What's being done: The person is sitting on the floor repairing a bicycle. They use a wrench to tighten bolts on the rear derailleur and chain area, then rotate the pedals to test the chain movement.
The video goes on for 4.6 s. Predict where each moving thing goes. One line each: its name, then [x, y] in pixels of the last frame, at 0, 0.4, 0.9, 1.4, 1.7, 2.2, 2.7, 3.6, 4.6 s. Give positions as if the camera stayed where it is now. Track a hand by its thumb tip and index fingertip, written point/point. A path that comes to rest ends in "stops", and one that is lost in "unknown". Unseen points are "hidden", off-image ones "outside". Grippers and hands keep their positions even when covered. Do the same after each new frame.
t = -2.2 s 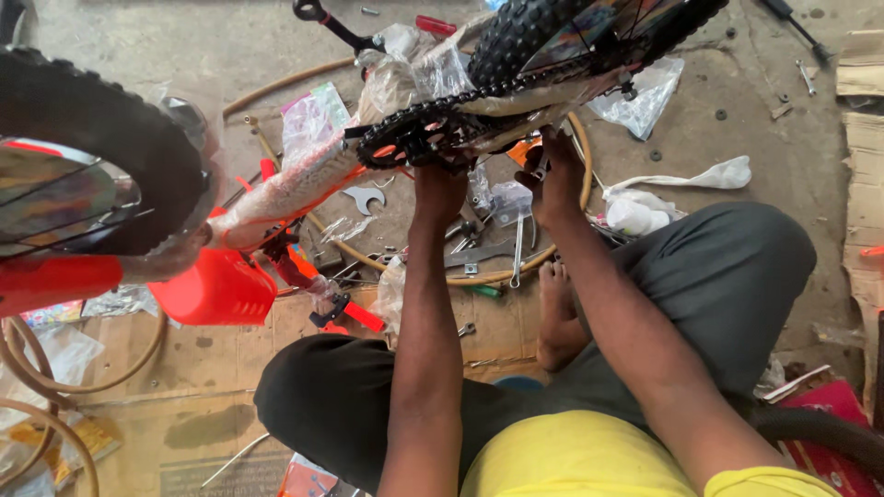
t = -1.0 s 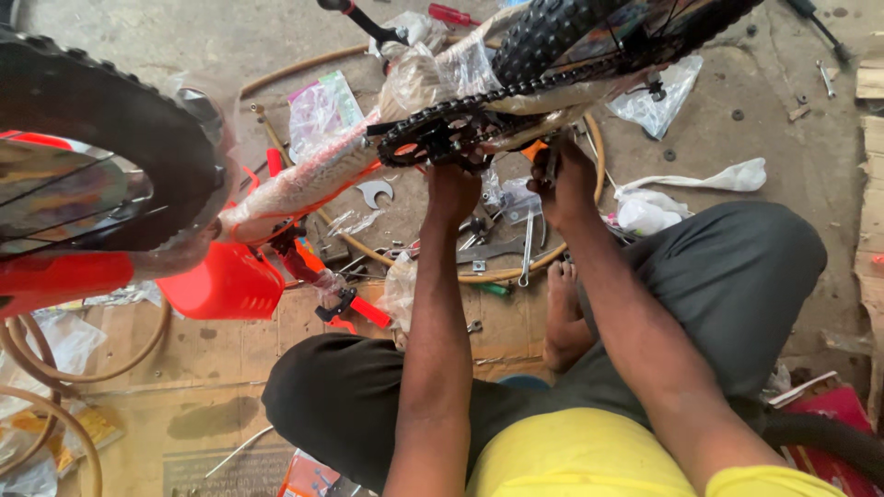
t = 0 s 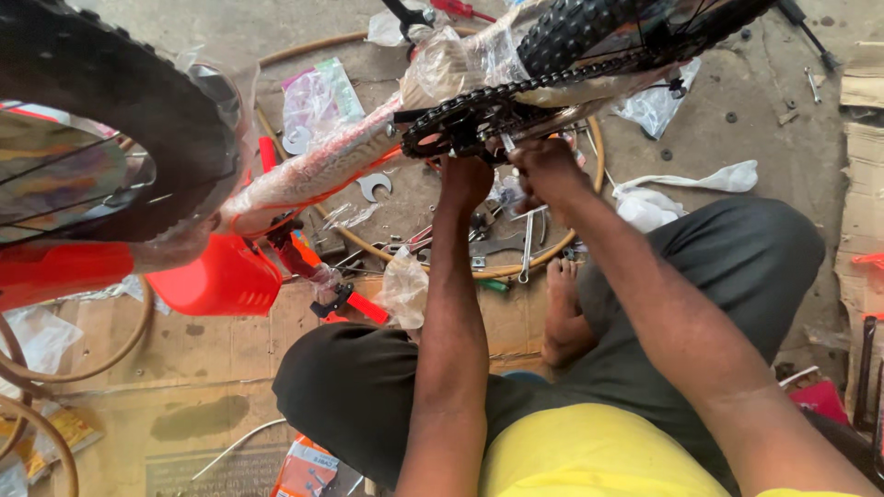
orange bicycle with plastic-wrapped frame: [439, 105] [443, 111] [437, 98] [446, 102] [451, 108] [428, 111] [410, 117] [427, 132] [428, 138]
small silver wrench: [514, 155] [514, 159] [501, 155] [525, 146] [516, 150] [493, 159] [487, 200] [543, 139] [554, 146]
left hand: [488, 155]/[485, 154] [489, 160]/[491, 154] [485, 165]/[480, 166] [495, 145]/[486, 131] [504, 150]/[498, 135] [479, 170]/[477, 168] [456, 186]/[451, 170] [372, 145]/[385, 141] [366, 163]/[399, 144]
right hand: [516, 155]/[512, 161] [498, 173]/[486, 169] [504, 171]/[504, 179] [519, 144]/[510, 143] [504, 163]/[494, 149] [475, 160]/[466, 162] [495, 211]/[490, 216] [508, 132]/[506, 144] [508, 138]/[499, 128]

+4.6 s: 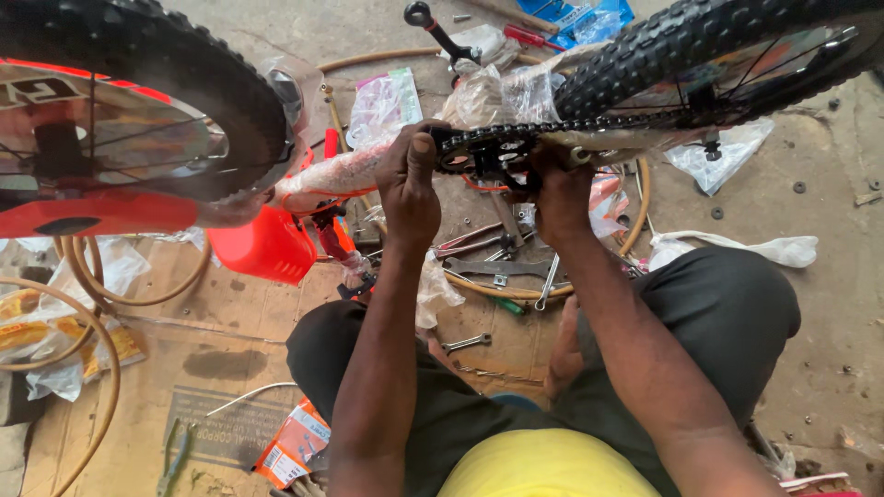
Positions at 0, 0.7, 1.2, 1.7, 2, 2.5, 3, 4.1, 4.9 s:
orange bicycle with plastic-wrapped frame: [470, 127] [473, 127] [470, 121] [466, 139] [479, 130] [470, 130] [466, 128] [468, 124] [460, 112]
small silver wrench: [576, 157] [554, 169] [517, 179] [521, 198] [521, 199] hidden hidden hidden hidden
left hand: [417, 138]/[444, 131] [447, 124]/[450, 111] [435, 131]/[445, 128] [438, 145]/[427, 162] [458, 139]/[440, 152] [459, 135]/[426, 149] [422, 102]/[448, 103] [431, 137]/[437, 131] [452, 141]/[453, 132]
right hand: [537, 146]/[530, 137] [532, 158]/[534, 143] [515, 150]/[492, 158] [517, 155]/[497, 159] [516, 172]/[503, 162] [498, 170]/[496, 180] [415, 240]/[421, 251] [481, 222]/[475, 226] [480, 217]/[479, 221]

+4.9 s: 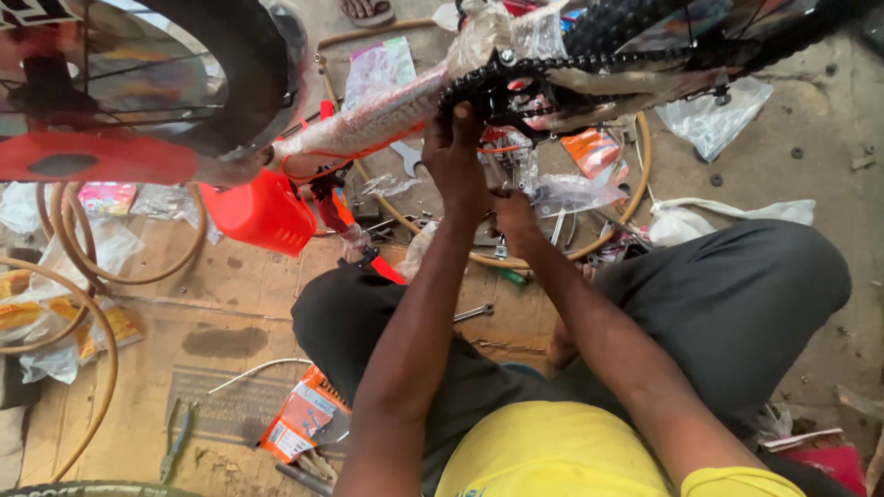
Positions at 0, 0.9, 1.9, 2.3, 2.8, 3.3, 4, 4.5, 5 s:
orange bicycle with plastic-wrapped frame: [472, 77] [479, 79] [481, 67] [467, 83] [469, 81] [471, 81] [474, 69] [481, 65] [478, 58]
small silver wrench: hidden hidden hidden hidden [542, 99] [495, 55] [509, 51] [516, 47] [534, 23]
left hand: [462, 110]/[463, 100] [463, 116]/[479, 112] [480, 115]/[499, 123] [467, 127]/[487, 129] [475, 127]/[488, 125] [480, 142]/[493, 145] [478, 131]/[489, 136] [474, 131]/[484, 131] [467, 119]/[478, 125]
right hand: [483, 194]/[481, 199] [494, 189]/[487, 200] [502, 182]/[498, 192] [502, 191]/[493, 201] [500, 81]/[520, 72] [501, 68]/[504, 47] [517, 57]/[494, 51] [526, 54]/[496, 32] [499, 30]/[521, 11]

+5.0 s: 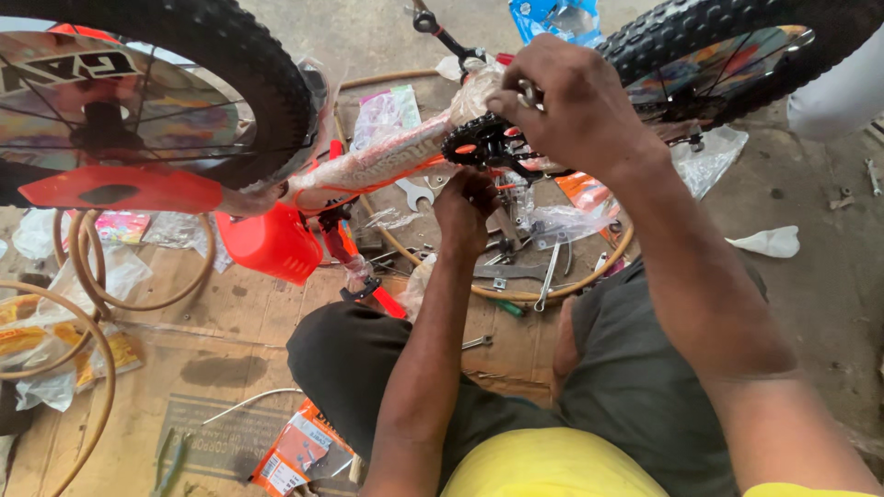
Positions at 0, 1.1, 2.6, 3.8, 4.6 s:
small silver wrench: [528, 97] [540, 103] hidden hidden [584, 122]
left hand: [464, 172]/[475, 176] [451, 163]/[474, 173] [464, 191]/[479, 197] [430, 189]/[445, 192] [435, 190]/[451, 191]
right hand: [499, 104]/[516, 89] [502, 114]/[514, 90] [493, 156]/[491, 100] [524, 277]/[512, 257] [585, 152]/[562, 163]

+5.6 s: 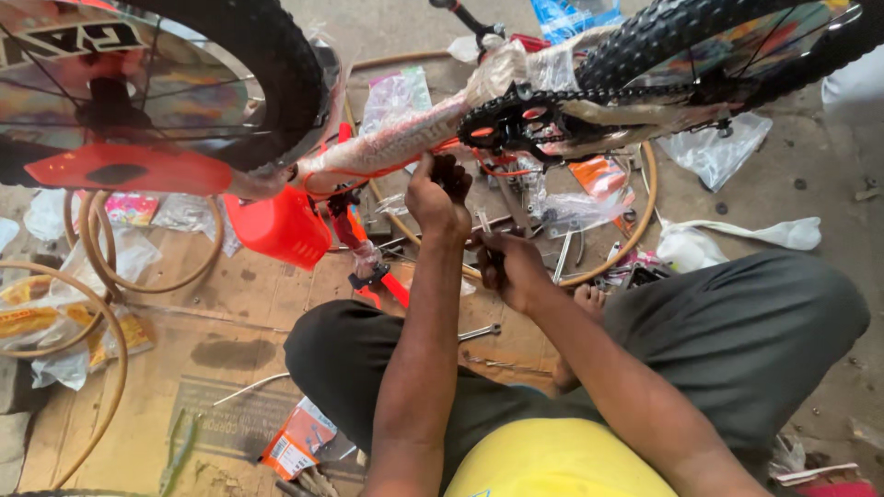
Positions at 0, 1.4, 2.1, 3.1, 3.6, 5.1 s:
orange bicycle with plastic-wrapped frame: [492, 94] [492, 94] [492, 94] [477, 97] [477, 105] [453, 91]
left hand: [425, 154]/[440, 159] [460, 174]/[474, 182] [525, 209]/[529, 222] [322, 157]/[353, 154] [305, 145]/[328, 127] [550, 171]/[555, 171]
right hand: [488, 233]/[477, 238] [495, 268]/[493, 280] [525, 217]/[518, 223] [632, 132]/[633, 139] [616, 159]/[616, 172] [594, 163]/[598, 174]

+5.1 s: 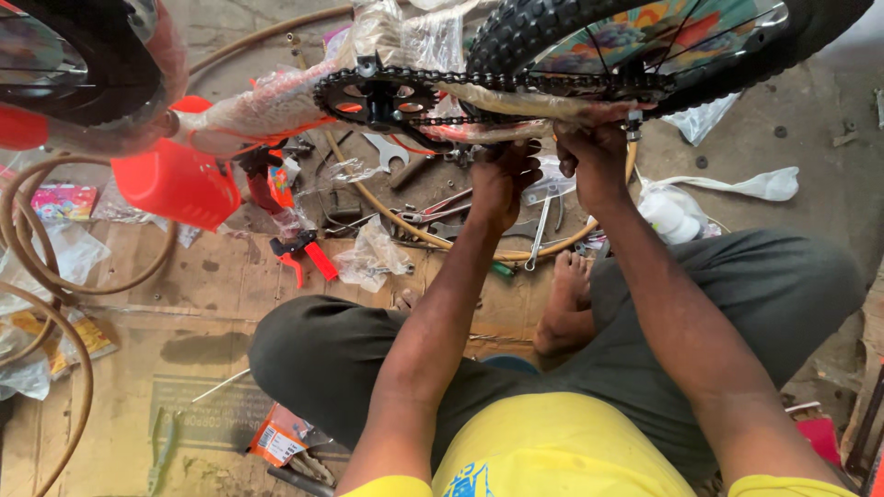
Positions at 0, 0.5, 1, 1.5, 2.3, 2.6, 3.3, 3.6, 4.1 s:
orange bicycle with plastic-wrapped frame: [376, 72] [381, 76] [379, 81] [366, 87] [362, 90] [388, 60] [374, 66] [383, 58] [369, 84]
small silver wrench: hidden [532, 168] [529, 167] [627, 146] hidden hidden hidden hidden hidden
left hand: [519, 141]/[525, 140] [499, 151]/[508, 145] [502, 152]/[509, 145] [520, 157]/[519, 154] [512, 169]/[512, 182] [470, 184]/[449, 184] [450, 142]/[443, 141] [462, 133]/[461, 136] [464, 166]/[465, 168]
right hand: [560, 129]/[566, 140] [549, 142]/[548, 144] [541, 143]/[537, 147] [622, 154]/[634, 159] [726, 74]/[772, 31] [748, 16]/outside outside outside [713, 17]/[714, 24]

